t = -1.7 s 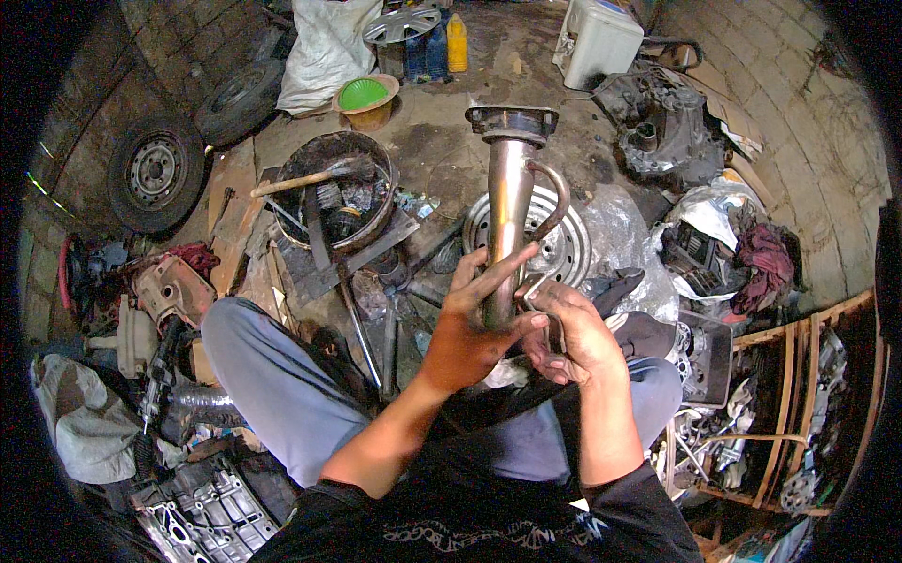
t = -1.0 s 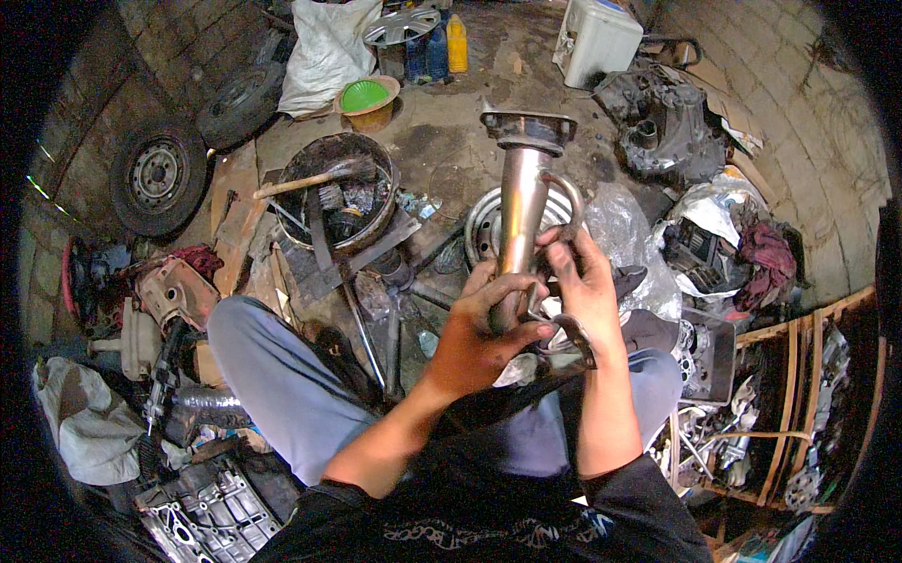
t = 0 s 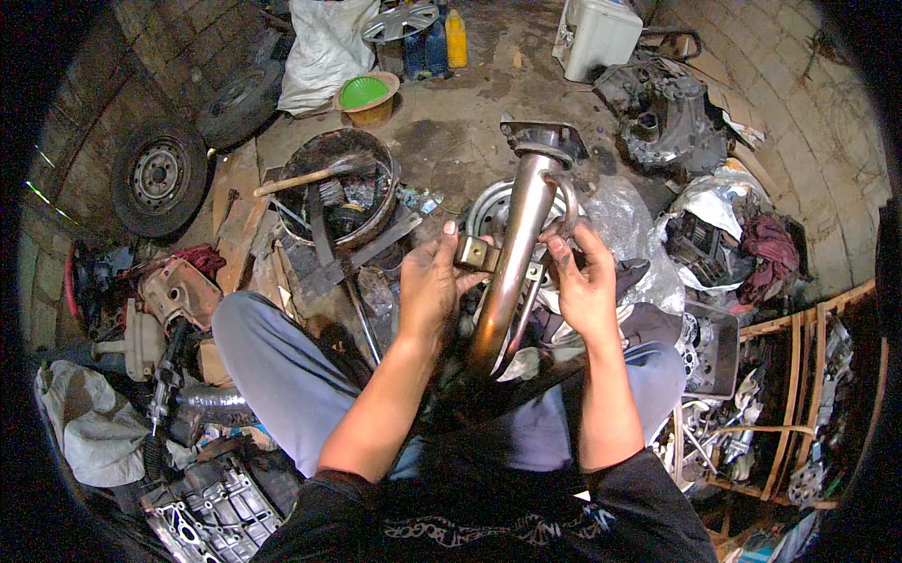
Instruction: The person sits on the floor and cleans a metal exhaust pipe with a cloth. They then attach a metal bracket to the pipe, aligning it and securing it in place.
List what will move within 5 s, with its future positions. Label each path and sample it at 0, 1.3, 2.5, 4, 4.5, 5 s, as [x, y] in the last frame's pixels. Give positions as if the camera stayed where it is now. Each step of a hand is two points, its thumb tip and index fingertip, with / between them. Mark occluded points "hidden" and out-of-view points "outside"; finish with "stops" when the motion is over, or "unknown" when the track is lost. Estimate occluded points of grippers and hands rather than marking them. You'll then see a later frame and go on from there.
steel exhaust pipe with flange: [517, 246] [520, 254] [523, 254] [517, 250] [509, 253] [460, 242]
long brass-colored mounting bracket: [496, 262] [511, 263] [516, 270] [512, 269] [503, 264] [460, 247]
left hand: [450, 221]/[472, 239] [461, 245]/[475, 242] [467, 272]/[494, 265] [503, 330]/[474, 266] [498, 322]/[466, 268] [466, 307]/[445, 254]
right hand: [549, 241]/[546, 237] [572, 239]/[549, 246] [571, 234]/[552, 246] [558, 234]/[548, 236] [569, 231]/[548, 233] [570, 251]/[571, 252]

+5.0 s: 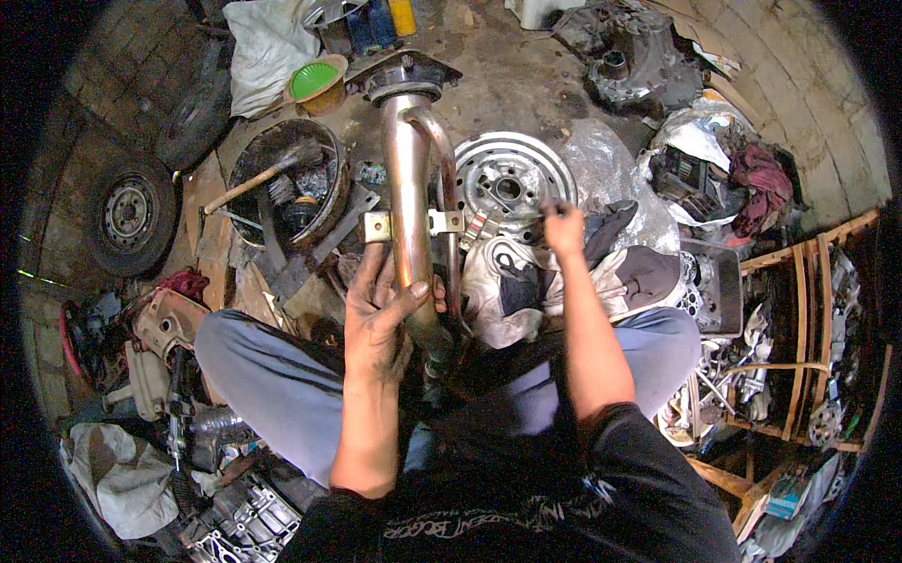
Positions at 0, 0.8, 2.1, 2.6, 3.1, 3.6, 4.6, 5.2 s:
steel exhaust pipe with flange: [411, 218] [389, 219] [404, 225] [411, 228] [389, 232] [376, 232] [407, 231] [411, 234]
long brass-colored mounting bracket: [413, 224] [391, 234] [401, 235] [410, 236] [391, 238] [377, 238] [402, 240] [405, 244]
small curved metal clamp: [479, 225] [476, 230] [162, 423] [177, 434] [224, 411] [246, 388] [231, 414] [252, 419]
left hand: [430, 288]/[400, 233] [409, 296]/[373, 243] [422, 295]/[395, 247] [424, 300]/[390, 249] [409, 298]/[380, 250] [396, 295]/[373, 248] [423, 304]/[395, 250] [428, 301]/[398, 253]
right hand: [546, 202]/[548, 203] [504, 242]/[515, 239] [495, 200]/[497, 196] [503, 204]/[505, 201] [486, 231]/[477, 215] [484, 264]/[465, 230] [483, 225]/[495, 225] [472, 229]/[499, 212]

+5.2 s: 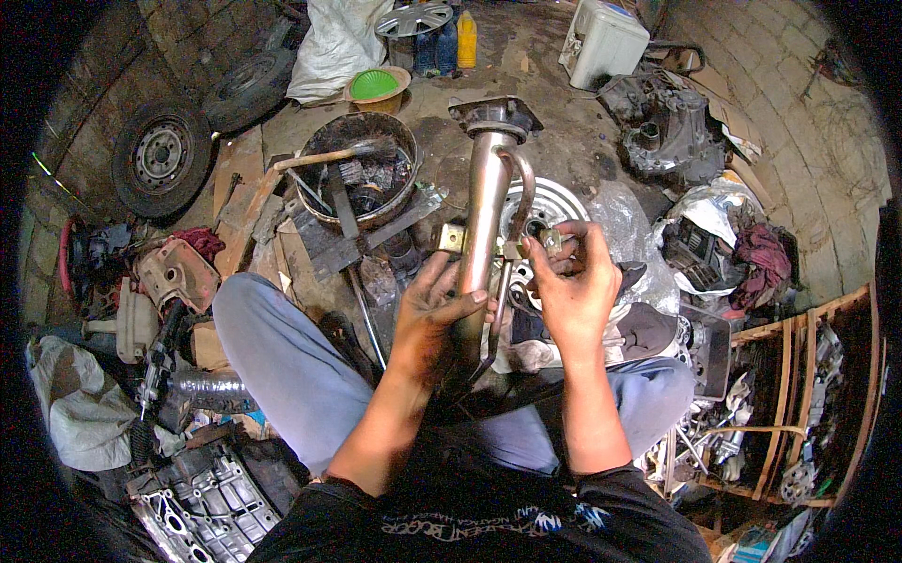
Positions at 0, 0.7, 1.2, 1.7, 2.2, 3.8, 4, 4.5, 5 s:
steel exhaust pipe with flange: [481, 236] [482, 236] [489, 237] [478, 234] [477, 234] [499, 241] [503, 241] [488, 236] [479, 236]
long brass-colored mounting bracket: [474, 243] [468, 242] [461, 243] [455, 240] [453, 239] [464, 247] [466, 246] [459, 242] [450, 240]
small curved metal clamp: [544, 245] [505, 251] [488, 257] [492, 246] [490, 259] [508, 247] [502, 242] [477, 265] [468, 263]
left hand: [486, 295]/[459, 252] [486, 293]/[465, 254] [490, 297]/[474, 259] [483, 291]/[466, 252] [482, 288]/[466, 253] [498, 304]/[484, 266] [502, 309]/[484, 265] [491, 303]/[473, 259] [480, 291]/[468, 264]
right hand: [534, 244]/[557, 236] [521, 256]/[524, 238] [517, 242]/[519, 257] [513, 260]/[516, 246] [506, 270]/[500, 232] [528, 267]/[537, 266] [522, 266]/[530, 259] [506, 287]/[491, 242] [498, 285]/[494, 256]

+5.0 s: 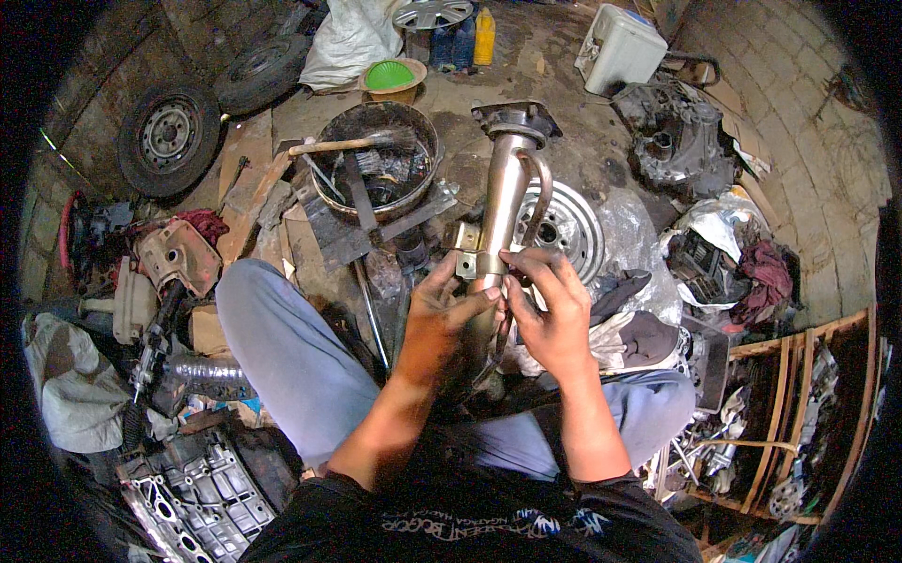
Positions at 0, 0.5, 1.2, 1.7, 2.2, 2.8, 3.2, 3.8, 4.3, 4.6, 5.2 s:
steel exhaust pipe with flange: [498, 236] [505, 238] [527, 248] [523, 245] [522, 247] [497, 243] [463, 235] [477, 236] [476, 236] [478, 234] [469, 233]
long brass-colored mounting bracket: [468, 238] [475, 241] [493, 250] [487, 251] [485, 254] [466, 259] [434, 253] [443, 255] [441, 250] [439, 249] [431, 245]
small curved metal clamp: [485, 263] [497, 265] [515, 267] [513, 256] [508, 260] [494, 269] [464, 262] [473, 262] [470, 253] [471, 252] [463, 252]
left hand: [495, 291]/[485, 263] [502, 297]/[492, 266] [518, 314]/[511, 279] [516, 308]/[505, 274] [504, 295]/[507, 286] [459, 264]/[483, 282] [427, 257]/[455, 266] [441, 260]/[463, 271] [438, 261]/[467, 274] [435, 260]/[465, 271] [437, 256]/[452, 265]
right hand: [513, 287]/[512, 257] [519, 290]/[529, 263] [533, 295]/[544, 264] [536, 285]/[537, 255] [538, 287]/[529, 257] [543, 284]/[540, 255] [512, 293]/[522, 253] [507, 286]/[507, 257] [489, 297]/[496, 258] [501, 297]/[494, 261] [498, 317]/[485, 266]

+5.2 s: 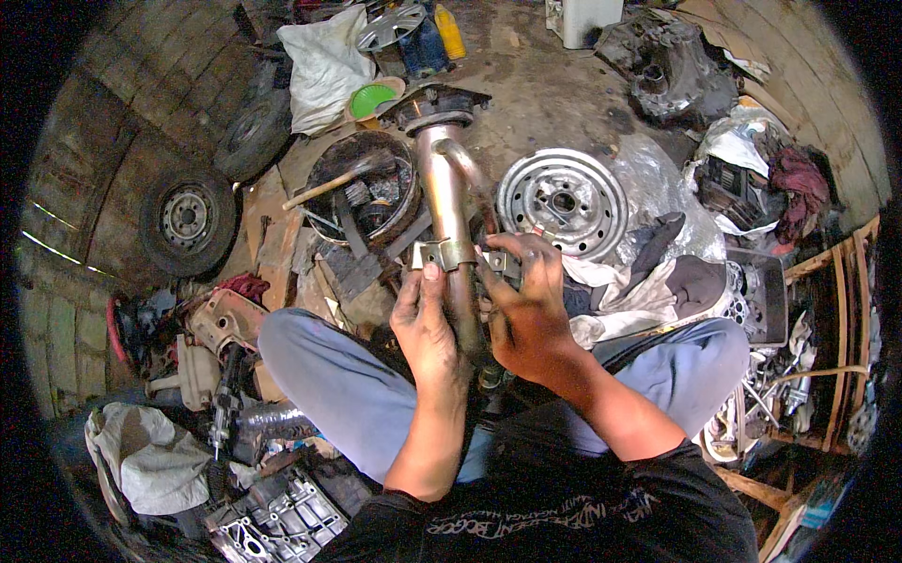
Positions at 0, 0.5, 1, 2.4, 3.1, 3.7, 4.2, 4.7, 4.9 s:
steel exhaust pipe with flange: [452, 234] [463, 233] [453, 234] [474, 236] [503, 225] [481, 226] stops
long brass-colored mounting bracket: [420, 256] [430, 259] [422, 259] [445, 265] [468, 259] [441, 262] stops
small curved metal clamp: [452, 253] [463, 258] [455, 258] [476, 277] [501, 256] [481, 260] stops
left hand: [425, 265]/[448, 269] [437, 268]/[462, 269] [428, 270]/[454, 272] [442, 272]/[470, 272] [500, 285]/[503, 284] [467, 277]/[482, 280] [474, 293]/[471, 274] [481, 281]/[482, 289] [482, 285]/[480, 291]
right hand: [507, 306]/[477, 261] [506, 273]/[496, 249] [505, 287]/[496, 270] [519, 288]/[509, 256] [541, 271]/[524, 233] [526, 269]/[505, 242] [519, 273]/[501, 245] stops

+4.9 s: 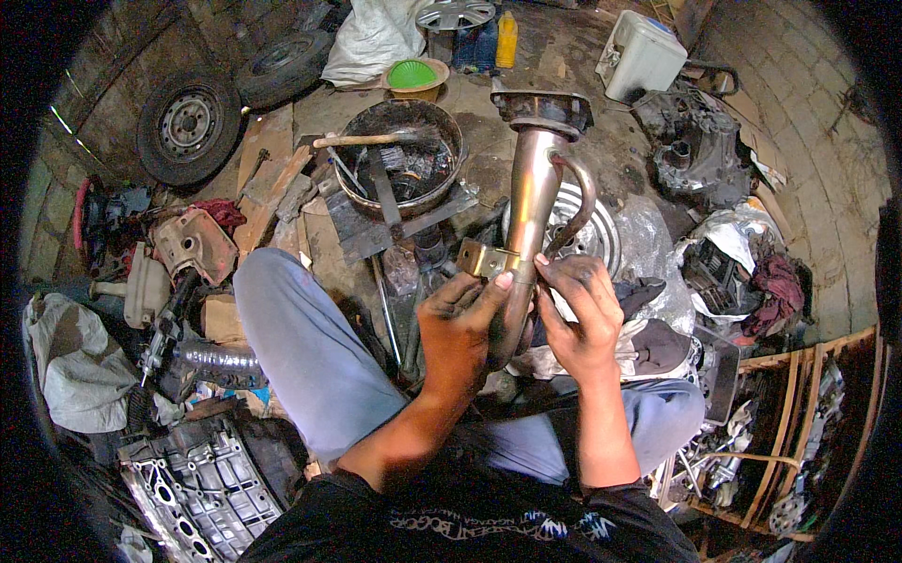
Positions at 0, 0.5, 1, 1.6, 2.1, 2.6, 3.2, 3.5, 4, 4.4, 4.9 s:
steel exhaust pipe with flange: [527, 234] [525, 233] [528, 237] [529, 238] [530, 234] [529, 237] [540, 241] [530, 238] [547, 245] [511, 231] [514, 235]
long brass-colored mounting bracket: [471, 256] [472, 257] [484, 261] [486, 259] [491, 262] [490, 265] [499, 268] [498, 264] [569, 273] [541, 274] [587, 261]
small curved metal clamp: [506, 263] [512, 271] [549, 258] [560, 261] [528, 268] [565, 249] [566, 276] hidden hidden hidden hidden
left hand: [506, 288]/[498, 293] [501, 280]/[498, 294] [475, 267]/[503, 283] [479, 272]/[486, 268] [483, 271]/[479, 249] [491, 284]/[490, 261] [502, 290]/[490, 250] [499, 285]/[481, 244] [527, 290]/[488, 241] [516, 270]/[494, 231] [506, 261]/[507, 238]
right hand: [544, 291]/[544, 260] [541, 292]/[543, 267] [549, 289]/[562, 277] [585, 281]/[577, 276] [547, 288]/[548, 280] [585, 270]/[580, 267] [609, 258]/[591, 252] [561, 269]/[567, 278] [584, 274]/[589, 275] [565, 283]/[571, 293] [644, 261]/[637, 275]

